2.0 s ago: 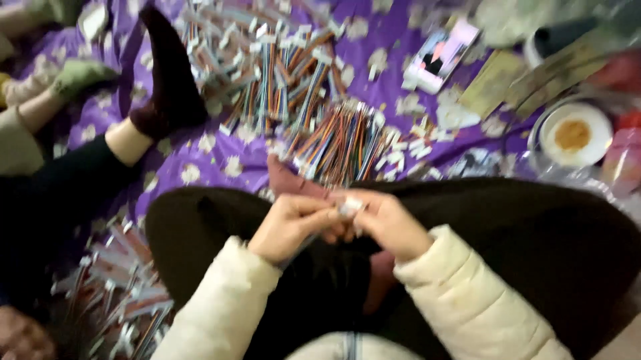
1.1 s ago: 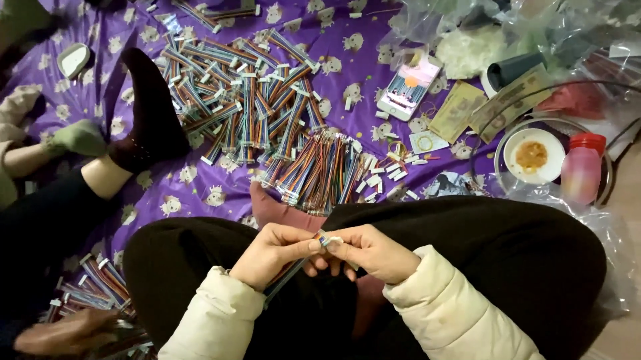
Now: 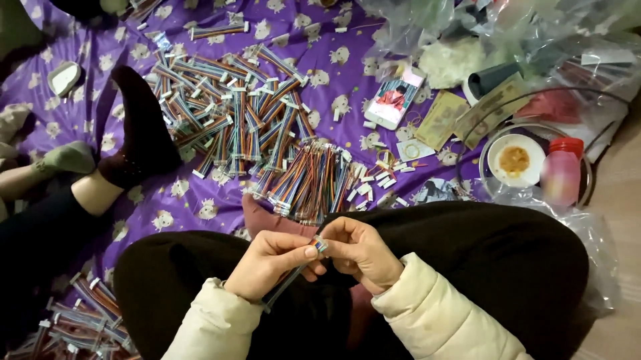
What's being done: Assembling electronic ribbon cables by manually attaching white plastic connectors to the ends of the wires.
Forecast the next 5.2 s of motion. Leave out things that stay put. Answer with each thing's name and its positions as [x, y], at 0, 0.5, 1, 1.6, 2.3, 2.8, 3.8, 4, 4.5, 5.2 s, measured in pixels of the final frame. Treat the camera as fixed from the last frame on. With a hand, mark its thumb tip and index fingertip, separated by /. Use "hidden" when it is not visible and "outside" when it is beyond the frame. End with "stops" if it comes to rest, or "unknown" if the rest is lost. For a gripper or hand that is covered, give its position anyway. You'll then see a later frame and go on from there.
multicolored ribbon cable: [292, 274] [289, 271] [279, 276] [277, 276] [278, 278] [279, 276] [283, 267] [283, 267] hidden hidden
left hand: [310, 252]/[323, 251] [309, 250]/[322, 249] [314, 264]/[313, 269] [311, 264]/[310, 270] [312, 264]/[312, 268] [308, 263]/[314, 266] [316, 258]/[307, 271] [320, 259]/[312, 267] [339, 210]/[329, 208] [313, 198]/[317, 196]
right hand: [324, 245]/[325, 240] [326, 245]/[310, 235] [331, 249]/[319, 235] [328, 255]/[317, 238] [325, 256]/[318, 240] [323, 255]/[320, 241] [322, 251]/[319, 240] [324, 254]/[320, 242] [370, 208]/[369, 197] [334, 220]/[337, 229]

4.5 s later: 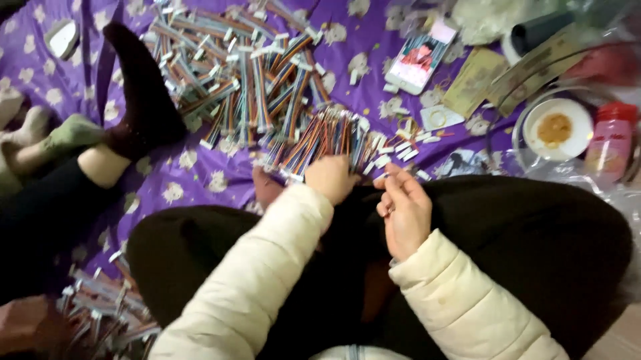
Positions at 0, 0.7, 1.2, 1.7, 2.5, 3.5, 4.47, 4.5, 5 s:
multicolored ribbon cable: hidden [311, 144] [331, 152] [330, 145] [300, 180] [320, 253] [301, 234] [300, 236] [288, 244]
white plastic connector: hidden hidden hidden hidden hidden hidden [356, 194] [353, 194] [333, 214]
left hand: [352, 175]/[342, 172] [325, 164]/[331, 161] [352, 191]/[355, 193] [342, 188]/[355, 193] [274, 135]/[289, 134] [361, 212]/[353, 223] [333, 200]/[339, 203] [334, 203]/[339, 206] [331, 223]/[331, 234]
right hand: [389, 176]/[388, 163] [348, 188]/[351, 199] [342, 207]/[345, 209] [345, 208]/[347, 208] [328, 228]/[333, 230] [352, 186]/[345, 203] [357, 201]/[350, 162] [355, 204]/[348, 163] [337, 219]/[329, 195]

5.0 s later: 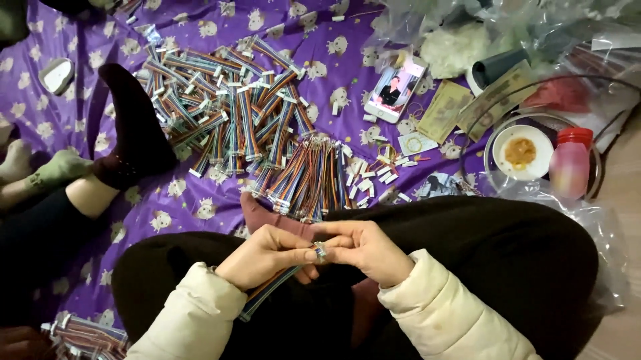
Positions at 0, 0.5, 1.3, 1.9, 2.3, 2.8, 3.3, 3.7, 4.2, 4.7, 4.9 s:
right hand: [325, 253]/[316, 229] [331, 251]/[324, 240] [337, 243]/[329, 236] [335, 245]/[328, 237] [335, 247]/[328, 241] [331, 245]/[327, 238] [330, 253]/[326, 245] [331, 253]/[326, 248] [332, 246]/[326, 239] stops

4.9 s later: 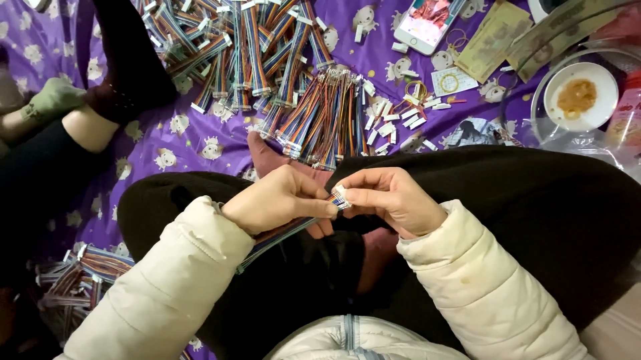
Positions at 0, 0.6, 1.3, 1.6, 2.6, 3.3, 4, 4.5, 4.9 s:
multicolored ribbon cable: [285, 231] [283, 233] [280, 234] [281, 231] [284, 225] [291, 222] [289, 199] [295, 192] hidden
white plastic connector: [342, 195] [341, 203] [338, 201] [336, 197] [338, 188] [341, 186] [347, 183] [353, 174] hidden
left hand: [332, 212]/[333, 218] [331, 219]/[329, 227] [325, 216]/[327, 222] [325, 212]/[325, 221] [328, 202]/[330, 214] [331, 194]/[322, 199] [332, 192]/[329, 194] [338, 185]/[339, 178] [303, 40]/[304, 27]
right hand: [347, 194]/[340, 189] [346, 202]/[338, 193] [342, 203]/[337, 193] [339, 202]/[335, 193] [339, 191]/[337, 185] [341, 184]/[339, 180] [348, 181]/[344, 180] [352, 172]/[348, 168] [457, 85]/[450, 80]

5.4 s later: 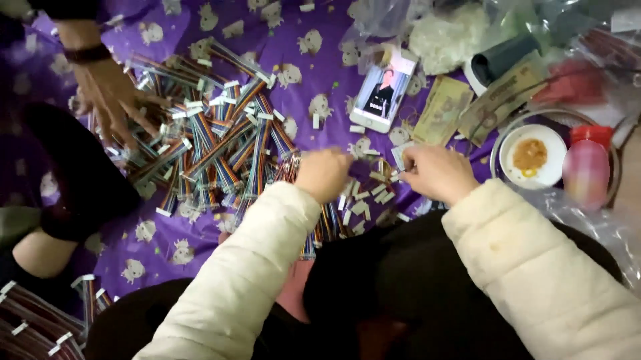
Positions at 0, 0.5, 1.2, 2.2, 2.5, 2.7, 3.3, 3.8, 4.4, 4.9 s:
yellow rubber bands: [382, 167] [382, 167] [376, 176] [381, 175] [414, 151] [454, 133] [438, 147] stops
left hand: [343, 165]/[347, 163] [354, 147]/[351, 128] [366, 184]/[361, 179] [376, 185]/[377, 178] [404, 160]/[424, 141] [409, 158]/[431, 129] [388, 172]/[395, 155] [364, 177]/[365, 171] [349, 201]/[351, 199] [371, 197]/[375, 192]
right hand: [408, 172]/[409, 173] [405, 173]/[402, 172] [390, 176]/[391, 179] [377, 168]/[375, 166] [413, 141]/[409, 134] [453, 139]/[452, 130] [429, 183]/[431, 182] [420, 185]/[421, 178] [390, 195]/[376, 191] [369, 160]/[366, 183]

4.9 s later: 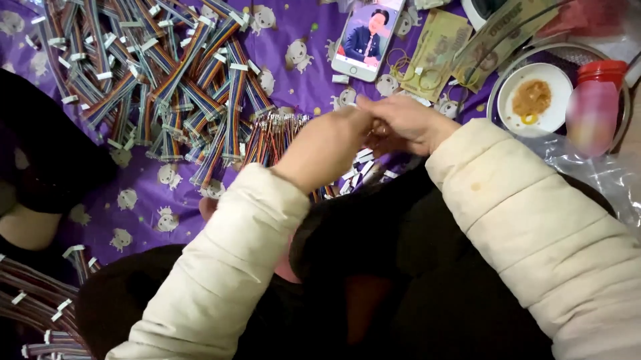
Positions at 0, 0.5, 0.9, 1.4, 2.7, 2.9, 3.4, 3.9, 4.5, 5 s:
left hand: [362, 137]/[365, 132] [360, 137]/[362, 133] [354, 125]/[350, 120] [328, 167]/[327, 163] [332, 162]/[327, 158] [329, 166]/[325, 162] [327, 167]/[321, 161] [325, 168]/[321, 166] [320, 159]/[317, 153] [321, 154]/[316, 151]
right hand: [358, 99]/[356, 126] [394, 161]/[391, 161] [388, 168]/[393, 173] [380, 163]/[384, 163] [356, 150]/[356, 160] [353, 152]/[357, 156] [358, 101]/[359, 96] [355, 173]/[351, 175] [365, 165]/[353, 165] [354, 142]/[349, 140]

